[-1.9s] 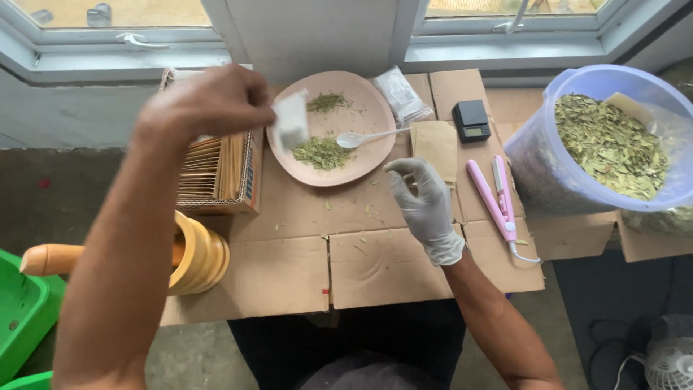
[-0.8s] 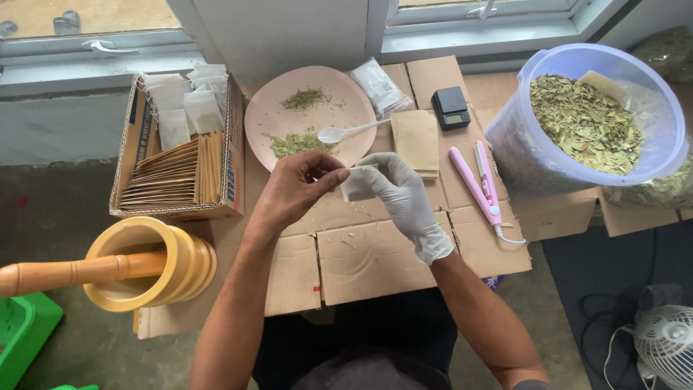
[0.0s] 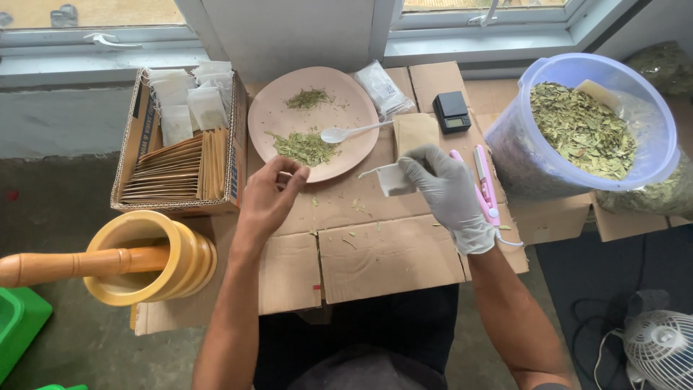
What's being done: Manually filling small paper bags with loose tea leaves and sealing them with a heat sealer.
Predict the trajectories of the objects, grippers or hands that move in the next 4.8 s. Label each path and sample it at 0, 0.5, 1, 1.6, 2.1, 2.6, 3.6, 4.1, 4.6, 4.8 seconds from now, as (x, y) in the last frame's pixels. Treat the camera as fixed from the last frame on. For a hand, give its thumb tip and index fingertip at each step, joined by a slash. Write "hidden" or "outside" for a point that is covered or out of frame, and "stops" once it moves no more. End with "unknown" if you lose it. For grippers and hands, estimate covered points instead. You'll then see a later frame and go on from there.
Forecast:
white filled tea bag: (395, 180) (380, 191) (371, 190) (358, 171) (356, 180) (359, 194) (360, 202) (344, 196) stops
pink heat sealer: (484, 186) (484, 186) (484, 186) (475, 180) (482, 167) (418, 186) (386, 192) (372, 187) stops
left hand: (308, 171)/(302, 172) (374, 215)/(348, 163) (368, 204)/(331, 149) (353, 190)/(333, 136) (349, 197)/(328, 144) (355, 208)/(340, 151) (357, 211)/(352, 156) (352, 203)/(336, 147) stops
right hand: (396, 162)/(400, 165) (384, 165)/(386, 163) (388, 164)/(392, 153) (458, 194)/(497, 162) (474, 184)/(491, 152) (412, 206)/(412, 170) (381, 205)/(384, 184) (364, 199)/(366, 178) stops

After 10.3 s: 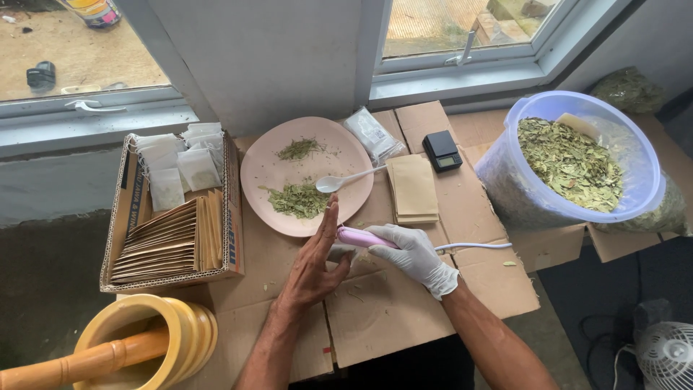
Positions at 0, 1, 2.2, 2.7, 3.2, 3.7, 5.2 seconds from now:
white filled tea bag: (342, 249) (340, 249) (339, 250) (339, 250) (339, 243) (336, 241) (331, 241)
pink heat sealer: (371, 239) (370, 240) (370, 242) (369, 243) (388, 239) (486, 211) (480, 219)
left hand: (350, 256)/(338, 202) (347, 254)/(337, 203) (348, 256)/(336, 203) (347, 257)/(336, 204) (343, 253)/(326, 202) (338, 250)/(318, 200) (334, 249)/(309, 198)
right hand: (366, 249)/(364, 228) (363, 250)/(363, 228) (361, 250)/(362, 228) (362, 250)/(362, 227) (379, 251)/(379, 213) (469, 220)/(491, 193) (417, 233)/(418, 197)

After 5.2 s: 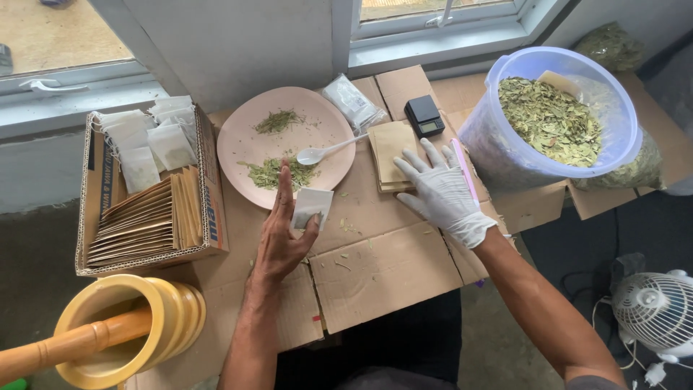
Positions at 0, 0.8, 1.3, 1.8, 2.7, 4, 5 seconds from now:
white filled tea bag: (312, 209) (314, 210) (344, 218) (339, 221) (382, 182) (358, 231) (371, 244)
brown paper pouch: (394, 152) (396, 146) (351, 232) (351, 230) (323, 224) (346, 215) (353, 233)
left hand: (315, 218)/(286, 166) (317, 220)/(288, 168) (347, 236)/(328, 164) (339, 234)/(328, 171) (314, 220)/(253, 174) (358, 245)/(352, 202) (360, 256)/(361, 202)
right hand: (400, 199)/(400, 163) (427, 152)/(418, 149) (357, 201)/(355, 185) (355, 213)/(355, 199) (391, 177)/(386, 167) (340, 225)/(355, 229) (359, 234)/(353, 220)

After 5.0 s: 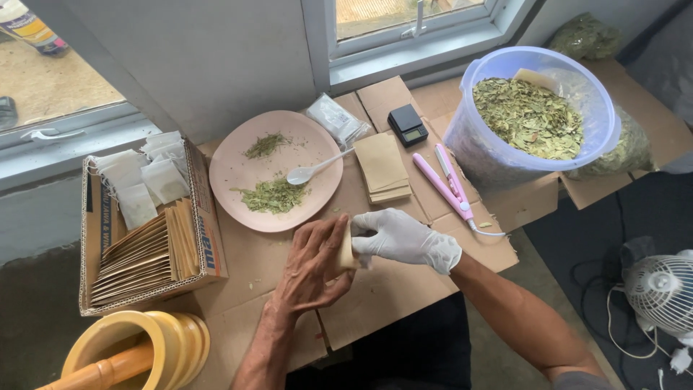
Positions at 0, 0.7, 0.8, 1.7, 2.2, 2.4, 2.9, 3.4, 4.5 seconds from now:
white filled tea bag: (364, 258) (370, 257) (375, 263) hidden hidden hidden hidden (367, 219) (350, 212)
brown paper pouch: (344, 249) (352, 259) (351, 258) (350, 254) (360, 257) (360, 254) (351, 242) (339, 244) (330, 238)
left hand: (354, 271)/(349, 218) (353, 282)/(350, 218) (351, 278)/(348, 218) (351, 273)/(343, 212) (356, 282)/(357, 218) (356, 280)/(353, 217) (362, 264)/(338, 211) (361, 261)/(323, 206) (354, 251)/(302, 204)
right hand: (351, 249)/(345, 235) (362, 257)/(351, 244) (360, 259)/(354, 242) (368, 262)/(369, 256) (372, 253)/(361, 244) (384, 247)/(361, 232) (358, 239)/(359, 222) (378, 225)/(368, 209) (350, 226)/(353, 207)

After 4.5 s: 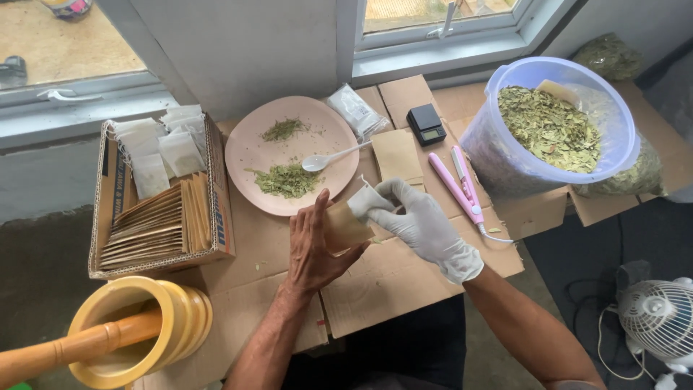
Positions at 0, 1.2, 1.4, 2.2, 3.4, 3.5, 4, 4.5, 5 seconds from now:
brown paper pouch: (345, 226) (340, 224) (341, 224) (340, 224) (349, 209) (347, 213) (353, 218) (353, 219) (359, 223)
left hand: (367, 243)/(322, 190) (359, 239)/(317, 193) (356, 240)/(321, 195) (343, 231)/(331, 192) (313, 213)/(320, 194) (315, 210)/(319, 196) (318, 216)/(322, 204) (317, 218)/(322, 206) (338, 230)/(341, 206)
right hand: (367, 217)/(371, 199) (360, 220)/(359, 200) (356, 222)/(355, 209) (341, 245)/(334, 222) (356, 227)/(350, 211) (356, 231)/(348, 216) (355, 240)/(338, 220) (354, 235)/(337, 217) (361, 244)/(344, 205)

